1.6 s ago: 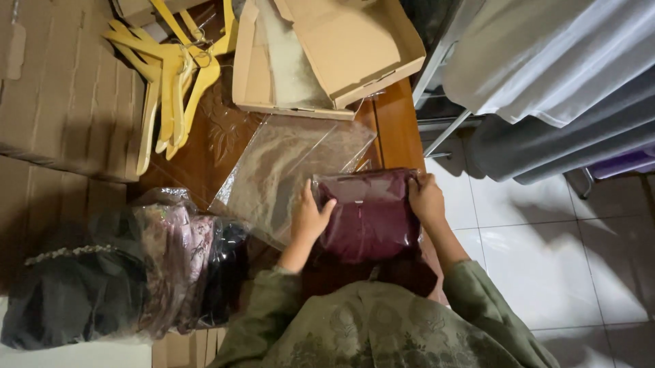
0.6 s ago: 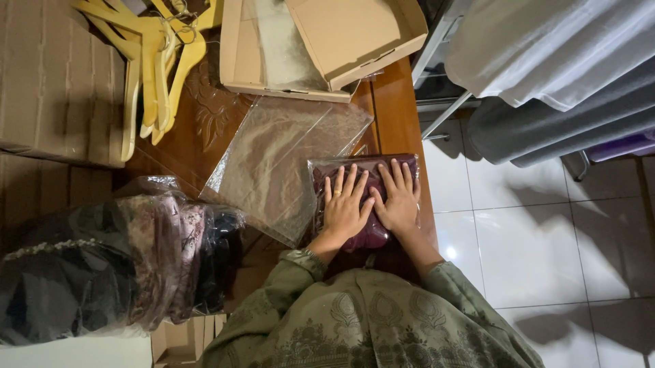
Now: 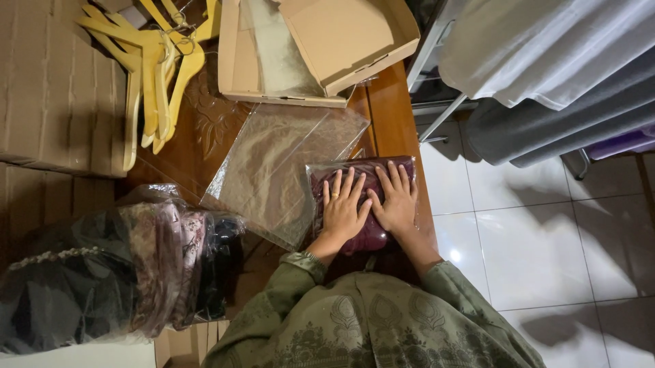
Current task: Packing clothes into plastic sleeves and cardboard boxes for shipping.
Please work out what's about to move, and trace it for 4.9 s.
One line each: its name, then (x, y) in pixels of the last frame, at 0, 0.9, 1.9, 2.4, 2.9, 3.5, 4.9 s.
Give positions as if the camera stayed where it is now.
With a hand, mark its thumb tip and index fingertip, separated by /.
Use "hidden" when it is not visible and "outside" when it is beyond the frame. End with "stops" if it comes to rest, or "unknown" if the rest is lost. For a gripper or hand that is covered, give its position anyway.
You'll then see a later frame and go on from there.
maroon garment in clear plastic sleeve: (362, 203) (363, 206) (361, 215) (358, 240) (286, 289) (24, 349) (51, 329)
left hand: (370, 200)/(362, 174) (359, 190)/(350, 169) (335, 210)/(322, 198) (326, 227)/(313, 205) (260, 259)/(228, 233) outside (11, 332)/outside
right hand: (370, 192)/(379, 167) (368, 194)/(377, 169) (393, 197)/(406, 187) (395, 215)/(405, 196) (346, 218)/(343, 207) (135, 241)/(147, 231) (212, 220)/(220, 223)

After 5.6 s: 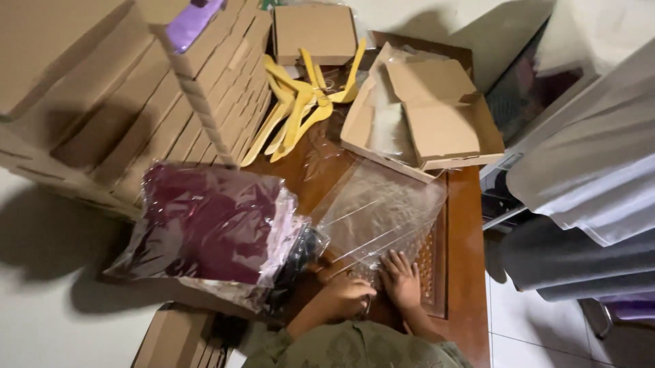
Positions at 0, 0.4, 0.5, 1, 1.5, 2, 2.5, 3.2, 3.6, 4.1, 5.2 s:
left hand: (365, 302)/(373, 293) (374, 298)/(375, 269) (375, 293)/(375, 268) (370, 289)/(371, 270) (373, 286)/(375, 269) (373, 287)/(375, 270) (376, 289)/(377, 273) (370, 321)/(374, 305) outside outside outside
right hand: (381, 271)/(384, 254) (422, 268)/(420, 254) (425, 267)/(423, 253) (447, 266)/(452, 258) (438, 283)/(440, 264) (430, 301)/(429, 275) (431, 304)/(427, 280) (410, 336)/(400, 302) (394, 319)/(392, 290) (387, 309)/(393, 276) (345, 329)/(328, 304)

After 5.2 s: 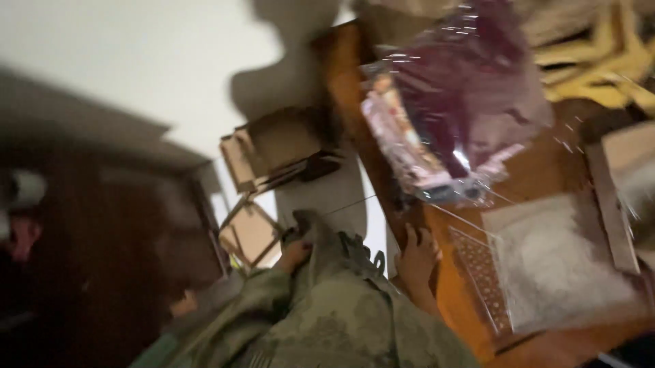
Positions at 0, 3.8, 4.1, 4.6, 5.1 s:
brown cardboard mailer box: hidden (319, 254) (326, 280) outside outside
nested open cardboard mailer boxes: hidden (302, 150) (324, 154) (465, 244) (604, 271)
right hand: (398, 252)/(410, 225) (407, 342)/(408, 318) (427, 355)/(426, 330) outside outside

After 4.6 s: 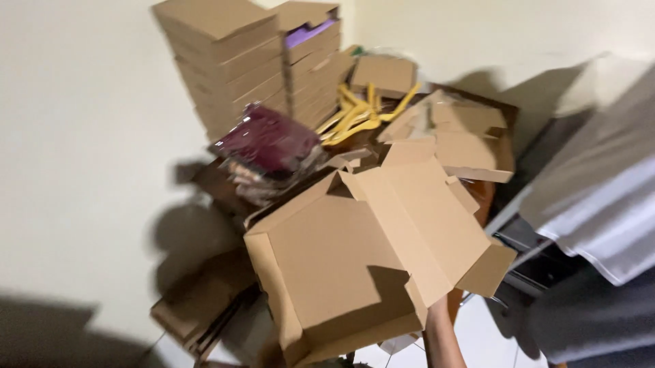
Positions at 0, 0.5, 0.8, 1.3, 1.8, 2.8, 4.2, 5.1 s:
maroon garment in clear plastic sleeve: (266, 141) (266, 141) (266, 141) (266, 141) (258, 188) (367, 236) (397, 233) (375, 264)
brown cardboard mailer box: (353, 261) (392, 253) (415, 263) (386, 223) (386, 223) (386, 223) (400, 218) (381, 255)
nested open cardboard mailer boxes: (312, 186) (399, 159) (391, 191) (394, 109) stops
right hand: (428, 258)/(425, 248) (477, 250)/(475, 241) (483, 275)/(474, 274) (418, 264)/(432, 257) (317, 183)/(324, 179) (415, 236)/(416, 234) (385, 251)/(403, 235) (456, 251)/(453, 250)

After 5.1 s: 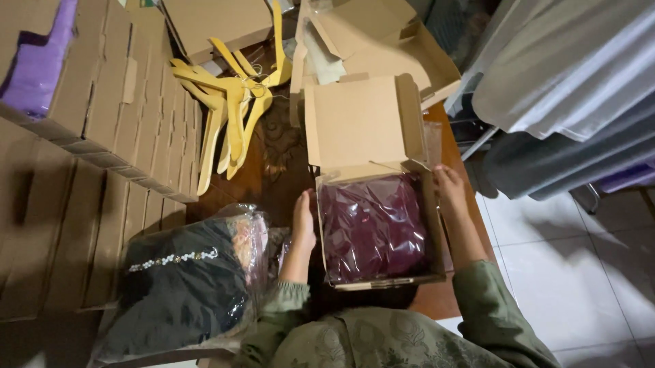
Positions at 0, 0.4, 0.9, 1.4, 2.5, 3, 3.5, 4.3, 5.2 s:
maroon garment in clear plastic sleeve: (372, 229) (370, 247) (371, 244) (369, 242) (375, 229) (377, 230) (377, 230) (371, 240) (379, 256)
brown cardboard mailer box: (379, 225) (376, 239) (378, 232) (377, 231) (379, 222) (378, 223) (380, 222) (379, 224) (385, 229)
left hand: (305, 193)/(313, 188) (313, 190)/(320, 178) (310, 188)/(321, 184) (319, 202)/(313, 180) (319, 190)/(319, 171) (321, 195)/(318, 178) (317, 181)/(316, 169) (311, 205)/(310, 180) (330, 210)/(327, 189)
right hand: (440, 167)/(434, 164) (416, 182)/(411, 171) (442, 183)/(430, 174) (441, 183)/(421, 172) (355, 224)/(371, 209) (334, 199)/(331, 189) (338, 200)/(337, 188) (421, 207)/(429, 201) (424, 200)/(426, 195)

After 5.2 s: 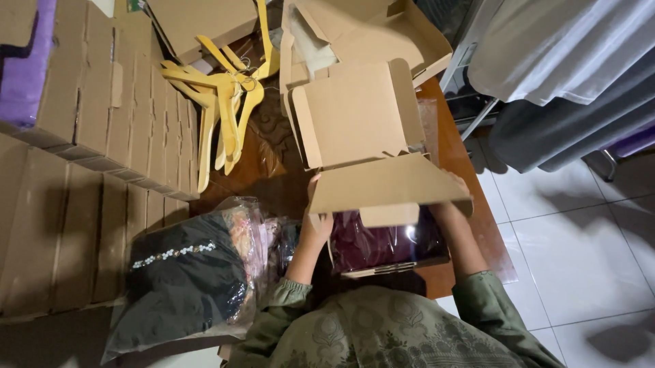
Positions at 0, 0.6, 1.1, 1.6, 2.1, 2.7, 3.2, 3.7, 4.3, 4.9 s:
maroon garment in clear plastic sleeve: (384, 240) (381, 254) hidden hidden hidden hidden hidden hidden hidden hidden
brown cardboard mailer box: (387, 213) (385, 211) (388, 210) (386, 200) (377, 198) (376, 194) stops
left hand: (330, 198)/(325, 177) (339, 200)/(331, 180) (343, 221)/(332, 197) (343, 248)/(327, 206) (341, 234)/(326, 205) (336, 231)/(323, 200) (332, 242)/(323, 205) (336, 244)/(325, 207) (331, 235)/(325, 206) (332, 243)/(326, 208)
right hand: (427, 181)/(429, 176) (425, 174)/(432, 164) (432, 213)/(438, 184) (432, 244)/(435, 199) (422, 245)/(417, 209) (415, 250)/(412, 211) (401, 244)/(409, 216) (404, 244)/(414, 215) (396, 245)/(410, 211) (398, 246)/(411, 212)

